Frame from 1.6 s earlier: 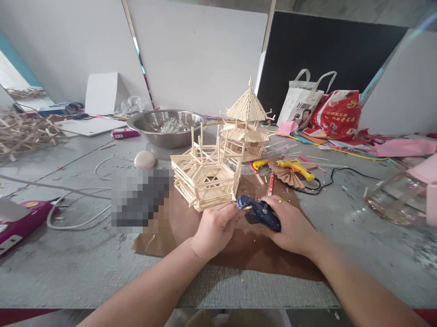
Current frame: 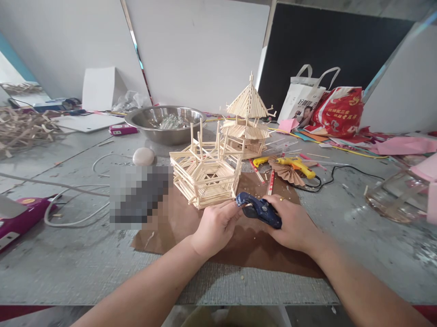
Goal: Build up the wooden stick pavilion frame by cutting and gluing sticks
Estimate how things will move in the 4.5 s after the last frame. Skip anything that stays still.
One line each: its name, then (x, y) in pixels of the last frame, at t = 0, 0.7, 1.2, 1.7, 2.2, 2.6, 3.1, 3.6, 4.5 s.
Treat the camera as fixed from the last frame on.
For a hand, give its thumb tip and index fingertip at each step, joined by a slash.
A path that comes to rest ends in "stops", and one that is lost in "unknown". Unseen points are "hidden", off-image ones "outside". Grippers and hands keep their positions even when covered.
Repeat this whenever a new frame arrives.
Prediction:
left hand: (239, 209)/(246, 216) (235, 212)/(241, 225) (238, 211)/(240, 224) (242, 207)/(245, 209) (240, 208)/(243, 213) (239, 208)/(244, 213) (238, 208)/(245, 214) (241, 208)/(242, 218) (242, 208)/(242, 213)
right hand: (269, 222)/(260, 203) (272, 223)/(263, 211) (272, 223)/(264, 212) (272, 217)/(263, 197) (265, 220)/(259, 201) (264, 220)/(260, 200) (268, 221)/(261, 203) (271, 222)/(262, 210) (269, 219)/(264, 213)

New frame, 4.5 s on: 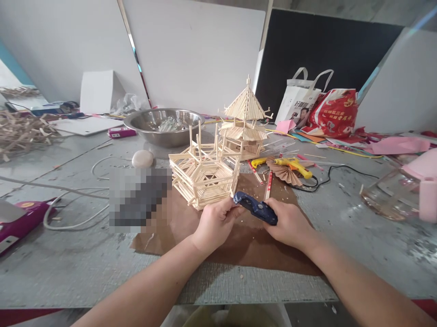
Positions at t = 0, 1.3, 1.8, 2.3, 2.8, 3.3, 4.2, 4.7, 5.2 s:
blue cutting shears: (262, 210) (262, 208) (262, 209) (262, 210) (262, 209) (278, 185) (283, 189) stops
short wooden stick: (236, 205) (240, 205) (240, 205) (239, 205) (237, 207) (242, 204) (253, 190) (238, 171) (224, 154)
left hand: (240, 208)/(241, 213) (238, 206)/(244, 212) (239, 207)/(245, 214) (239, 207)/(245, 214) (241, 208)/(241, 218) (241, 208)/(245, 208) (240, 210)/(248, 205) (233, 195)/(238, 191) (224, 191)/(232, 183)
right hand: (267, 219)/(262, 213) (264, 216)/(260, 200) (264, 217)/(259, 201) (265, 218)/(260, 202) (267, 218)/(261, 210) (280, 197)/(280, 178) (280, 192)/(284, 179) (236, 169)/(237, 180) (225, 156)/(229, 156)

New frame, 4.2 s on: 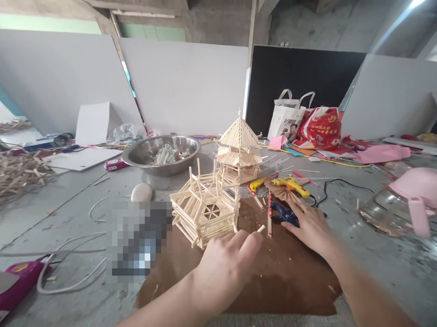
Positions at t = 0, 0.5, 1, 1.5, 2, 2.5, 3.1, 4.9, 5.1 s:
short wooden stick: (260, 230) (243, 208) (227, 190) (221, 195) (221, 193) (221, 193) (221, 193) (263, 250) (259, 239)
yellow hot glue gun: (291, 185) (291, 185) (291, 185) (291, 185) (291, 185) (291, 185) (291, 185) (285, 182) (286, 176)
left hand: (250, 254)/(257, 248) (241, 236)/(245, 231) (232, 232)/(239, 222) (234, 228)/(238, 212) (235, 229)/(239, 214) (234, 228)/(238, 215) (236, 227)/(238, 214) (264, 253)/(260, 259) (262, 242)/(255, 252)
right hand: (285, 219)/(287, 203) (241, 208)/(243, 217) (228, 190)/(233, 192) (222, 194)/(226, 195) (223, 194)/(223, 195) (223, 193)/(223, 194) (222, 193)/(224, 194) (290, 184)/(292, 186) (293, 179)/(295, 181)

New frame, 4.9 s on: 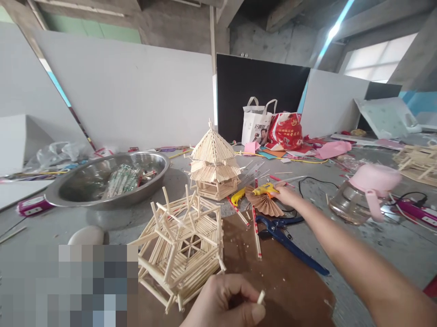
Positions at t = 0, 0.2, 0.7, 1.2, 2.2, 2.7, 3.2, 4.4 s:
short wooden stick: (261, 298) (254, 281) (253, 277) (229, 245) (230, 246) (230, 246) (229, 245) (233, 253)
yellow hot glue gun: (266, 191) (266, 185) (279, 188) (274, 218) (270, 228) (270, 228) (270, 228) (283, 253)
left hand: (264, 304)/(259, 311) (258, 286)/(252, 301) (251, 279)/(253, 289) (229, 250)/(230, 253) (230, 250)/(232, 253) (230, 250)/(232, 253) (230, 250)/(233, 253) (233, 248)/(230, 262)
right hand: (271, 192)/(273, 193) (273, 187)/(275, 188) (273, 201)/(275, 207) (272, 233)/(265, 231) (269, 245)/(263, 239) (268, 245)/(263, 239) (271, 244)/(266, 238) (284, 278)/(281, 254)

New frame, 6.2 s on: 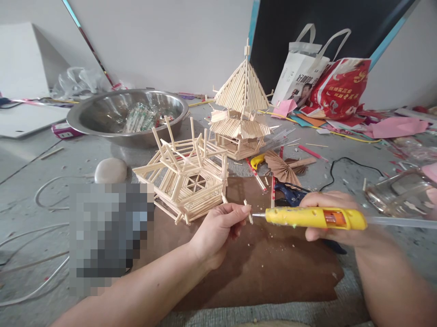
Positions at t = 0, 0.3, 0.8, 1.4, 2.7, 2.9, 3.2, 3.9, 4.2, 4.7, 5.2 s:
short wooden stick: (249, 212) (250, 214) (252, 216) (250, 216) (248, 212) (248, 212) (247, 211) (247, 211) (248, 212) (254, 208) (257, 195)
yellow hot glue gun: (316, 218) (313, 206) (330, 168) (294, 163) stops
left hand: (251, 208)/(245, 219) (254, 211)/(248, 223) (256, 212)/(247, 223) (256, 212)/(243, 223) (256, 214)/(245, 217) (257, 215)/(244, 217) (257, 215)/(244, 218) (256, 211)/(242, 221) (256, 212)/(243, 221) (250, 209)/(248, 215) (246, 208)/(246, 215)
right hand: (305, 238)/(303, 219) (303, 223)/(302, 210) (320, 176)/(311, 177) (287, 156)/(294, 164) (254, 211)/(253, 216) (251, 215)/(252, 216) (250, 214)/(251, 214) (249, 227)/(250, 221) (254, 224)/(251, 221) (254, 217)/(257, 216) (256, 198)/(261, 202)

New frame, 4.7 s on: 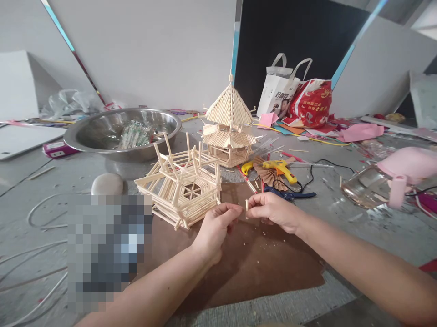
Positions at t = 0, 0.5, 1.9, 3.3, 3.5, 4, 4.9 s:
short wooden stick: (247, 208) (248, 196) (199, 174) stops
left hand: (243, 209)/(241, 214) (239, 209)/(240, 215) (229, 215)/(229, 199) (230, 216)/(230, 203) stops
right hand: (247, 216)/(249, 215) (247, 198)/(251, 201) (201, 175)/(206, 173) (201, 174)/(204, 174) stops

